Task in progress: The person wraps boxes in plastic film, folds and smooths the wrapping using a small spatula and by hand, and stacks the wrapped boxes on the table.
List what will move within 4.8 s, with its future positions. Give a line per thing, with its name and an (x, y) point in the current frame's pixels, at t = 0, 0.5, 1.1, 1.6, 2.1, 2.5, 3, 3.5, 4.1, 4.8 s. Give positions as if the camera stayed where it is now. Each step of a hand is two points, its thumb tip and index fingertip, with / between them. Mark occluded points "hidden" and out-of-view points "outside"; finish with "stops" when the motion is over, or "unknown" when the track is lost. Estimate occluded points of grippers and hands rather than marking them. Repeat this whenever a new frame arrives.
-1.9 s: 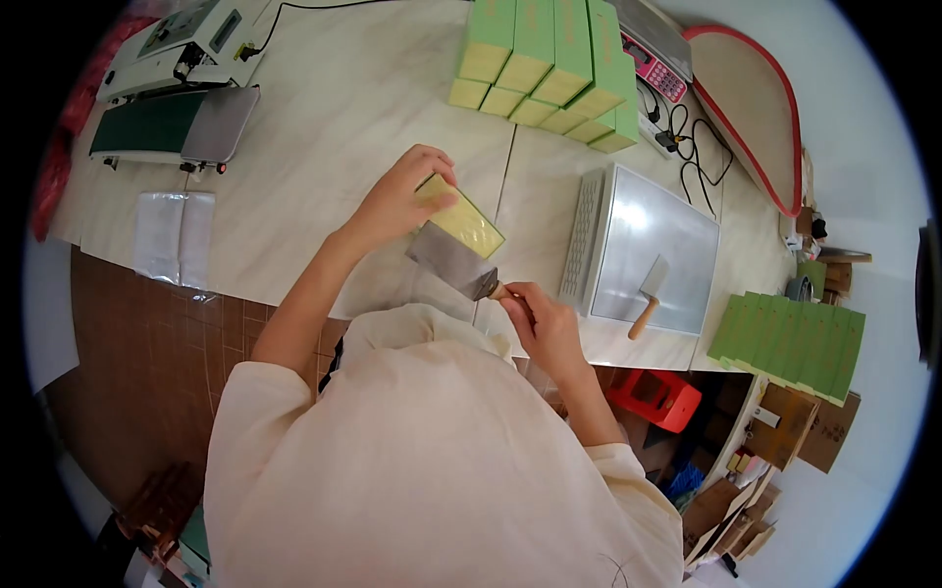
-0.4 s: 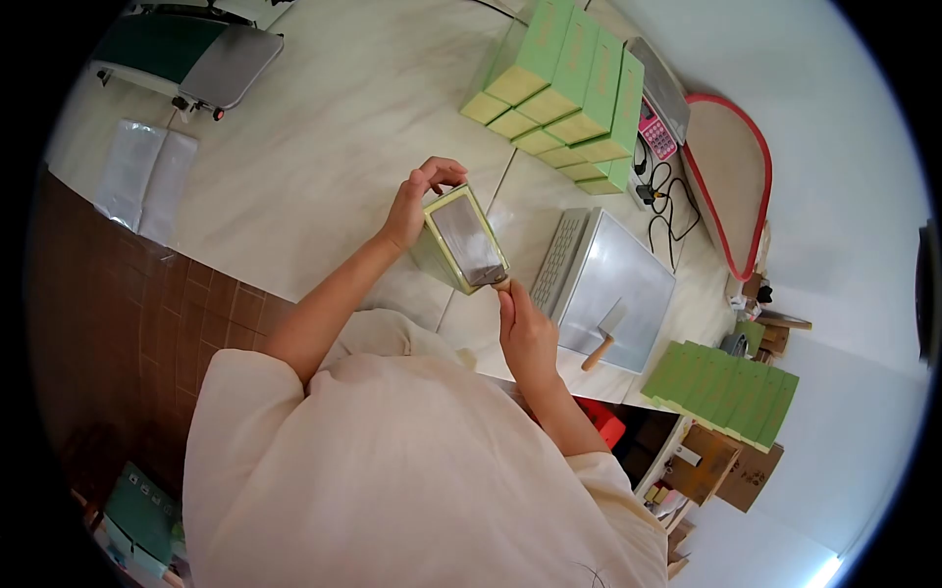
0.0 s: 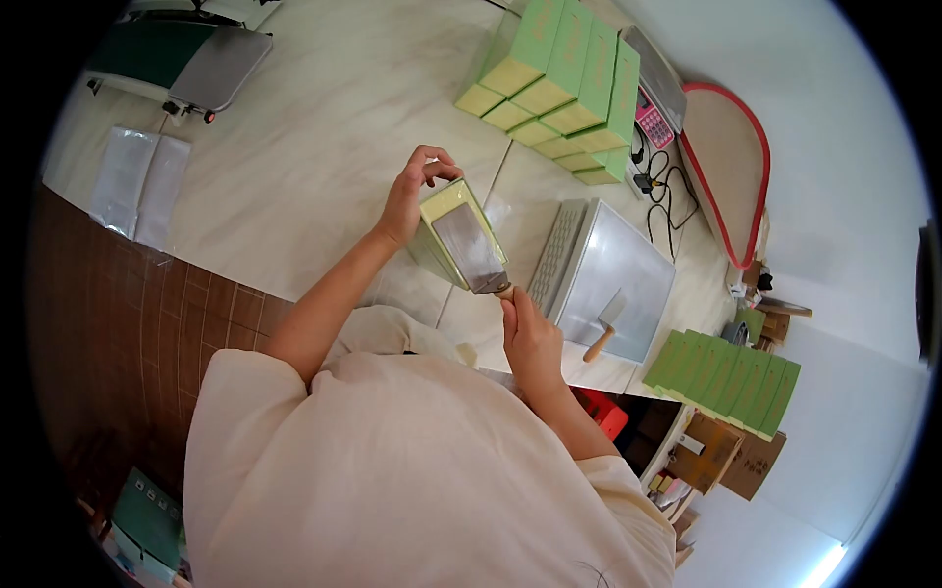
green box with yellow ends: (450, 241) (448, 237) (444, 233) (450, 227) (503, 236) (511, 234) (675, 176) (634, 113) stops
metal spatula with wooden handle: (477, 257) (472, 248) (466, 235) (589, 260) (597, 292) stops
left hand: (414, 165)/(446, 164) (417, 162)/(443, 160) (411, 156)/(440, 161) (419, 161)/(454, 162) (515, 255)/(512, 174) (563, 195)/(534, 144) (536, 278)/(533, 234) (437, 127)/(432, 109) (492, 220)/(496, 218) (662, 297)/(665, 282)
right hand: (502, 300)/(509, 293) (502, 293)/(512, 289) (496, 280)/(509, 287) (598, 298)/(587, 298) (595, 309)/(608, 310) (493, 273)/(514, 240) (686, 202)/(699, 196) (648, 118)/(661, 120) (678, 428)/(692, 434) (771, 422)/(767, 446)

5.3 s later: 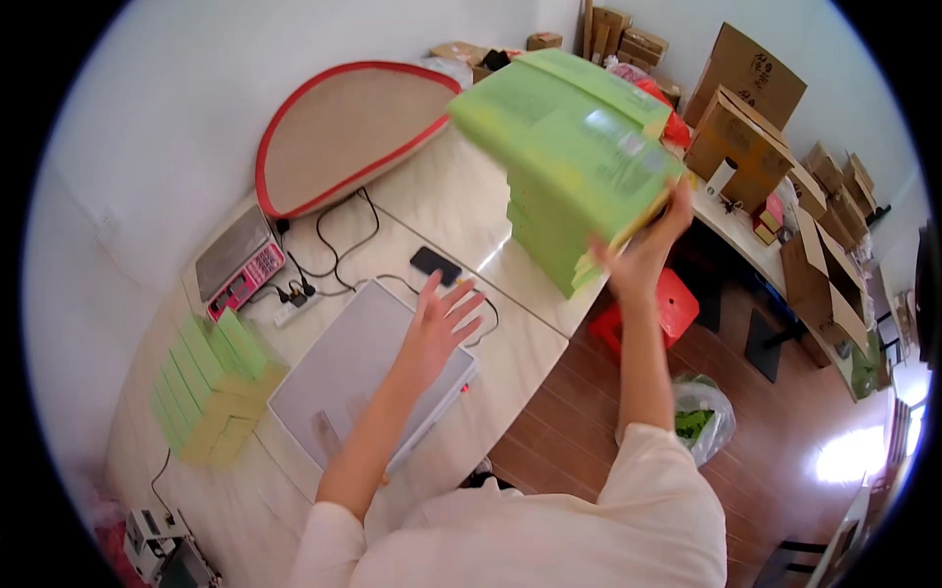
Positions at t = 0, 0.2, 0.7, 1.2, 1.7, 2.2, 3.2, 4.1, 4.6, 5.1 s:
green box with yellow ends: (567, 150) (446, 337) (299, 546) (288, 530) stops
tall stack of green boxes: (559, 235) (559, 235) (559, 235) (559, 235) (559, 235) (559, 235) (575, 175) (561, 215) stops
left hand: (434, 291)/(438, 273) (397, 341)/(426, 329) (318, 583)/(292, 556) outside (341, 560)/(343, 558) (513, 364)/(503, 346) (528, 264)/(530, 261) (503, 425)/(510, 420) outside outside
right hand: (586, 225)/(672, 181) (468, 451)/(517, 383) (334, 558)/(290, 521) (272, 524)/(265, 540) (377, 512)/(350, 507) (639, 275)/(632, 274) (593, 254)/(584, 256) (577, 343)/(577, 341) (419, 559)/(409, 557) (348, 543)/(327, 534)

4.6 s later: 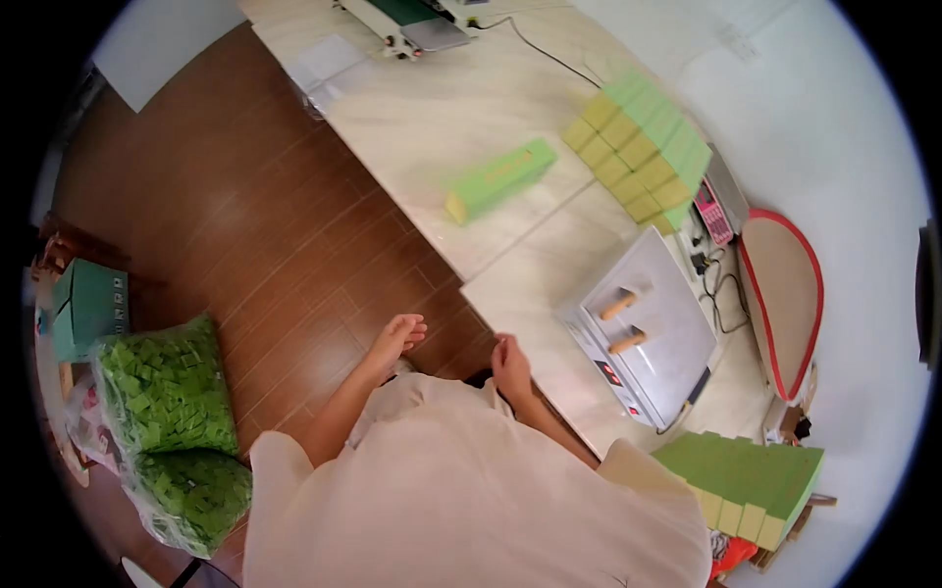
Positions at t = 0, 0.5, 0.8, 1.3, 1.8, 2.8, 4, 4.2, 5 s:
green box with yellow ends: (500, 181) (500, 181) (500, 181) (510, 175) (519, 221) (498, 156) (521, 180) (508, 153) (489, 143)
clear plastic film sheet: hidden (490, 199) (490, 199) (483, 185) (477, 181) (466, 169) (474, 177) (472, 175) (478, 163)
left hand: (409, 316)/(420, 319) (395, 210)/(386, 196) (420, 186)/(421, 161) (441, 167)/(432, 157) (441, 153)/(438, 155) (428, 142)/(428, 149) (424, 141)/(423, 150) (424, 140)/(424, 150) (442, 139)/(431, 138)
right hand: (497, 348)/(498, 337) (487, 252)/(502, 231) (500, 258)/(514, 239) (473, 171)/(517, 166) (487, 216)/(531, 222) (461, 163)/(498, 156) (494, 191)/(529, 180) (479, 168)/(513, 156) (418, 133)/(458, 124)

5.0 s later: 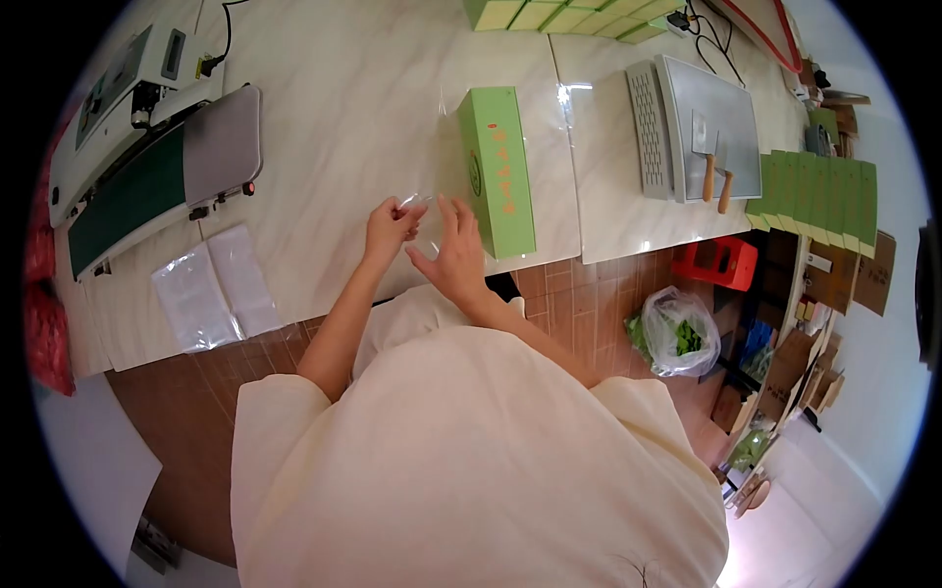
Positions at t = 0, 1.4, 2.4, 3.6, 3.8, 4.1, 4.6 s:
green box with yellow ends: (496, 169) (501, 163) (498, 170) (621, 102) (571, 167) (562, 203) (577, 195)
clear plastic film sheet: (474, 171) (503, 166) (504, 161) (624, 89) (567, 158) (540, 175) (561, 181)
left hand: (421, 203)/(409, 215) (473, 102)/(437, 70) (474, 81)/(453, 70) (462, 215)/(458, 204) (439, 204)/(439, 196) (424, 190)/(401, 181) (527, 147)/(528, 138)
right hand: (419, 247)/(444, 195) (514, 217)/(519, 211) (517, 214)/(539, 184) (643, 158)/(651, 100) (576, 191)/(552, 160) (563, 214)/(532, 209) (561, 210)/(539, 200)

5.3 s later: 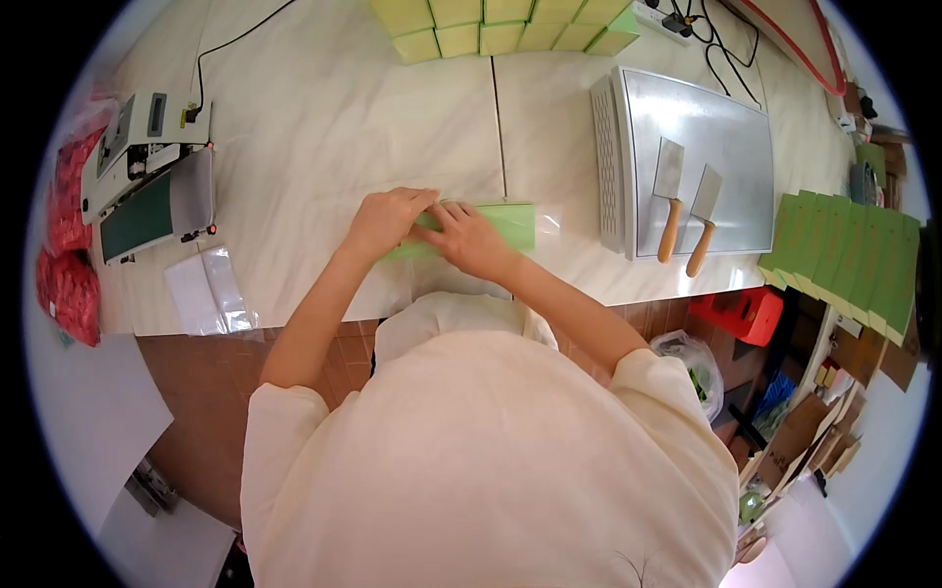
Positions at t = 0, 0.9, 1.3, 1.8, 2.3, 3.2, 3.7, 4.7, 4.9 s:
left hand: (411, 222)/(431, 195) (398, 250)/(397, 224) (338, 212)/(345, 219) (344, 219)/(353, 228) (346, 220)/(351, 230) (441, 269)/(440, 230) (436, 274)/(440, 224) (429, 254)/(420, 246) (415, 259)/(407, 251)
right hand: (442, 241)/(412, 226) (473, 253)/(448, 227) (475, 250)/(447, 227) (473, 249)/(446, 227) (473, 250)/(446, 230) (517, 245)/(561, 210) (542, 274)/(548, 268) (497, 246)/(499, 243) (501, 249)/(503, 251)

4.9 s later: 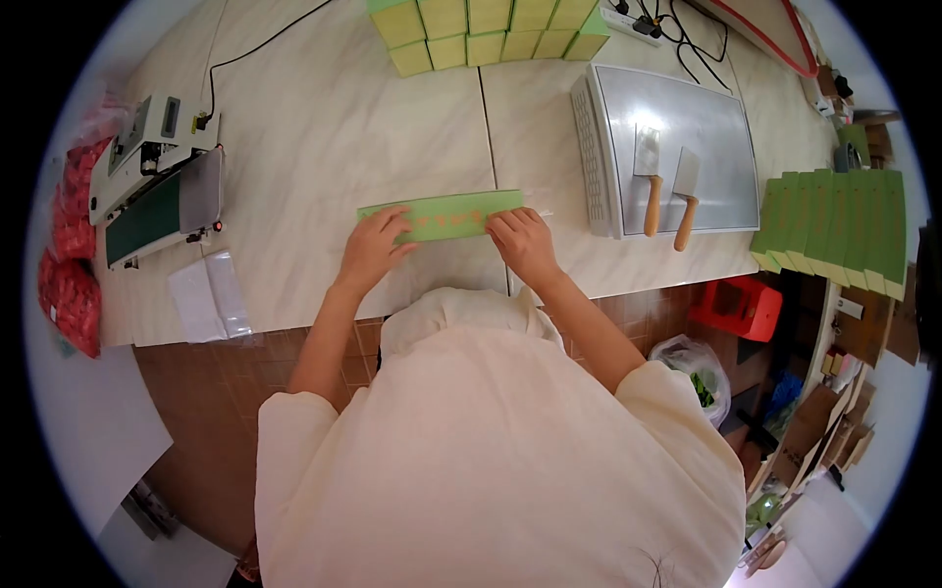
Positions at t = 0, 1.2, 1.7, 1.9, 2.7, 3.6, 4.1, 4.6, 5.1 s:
left hand: (412, 242)/(404, 234) (432, 220)/(427, 200) (427, 199)/(421, 198) (426, 197)/(420, 197) (427, 199)/(422, 197) (427, 225)/(425, 222) (424, 225)/(425, 221) (423, 228)/(423, 224) (420, 247)/(419, 231)
right hand: (492, 229)/(494, 229) (535, 179)/(519, 186) (483, 229)/(479, 216) (489, 206)/(492, 177) (472, 188)/(479, 186) (588, 324)/(591, 330) (538, 206)/(535, 212) (547, 210)/(545, 219) (526, 251)/(526, 237)

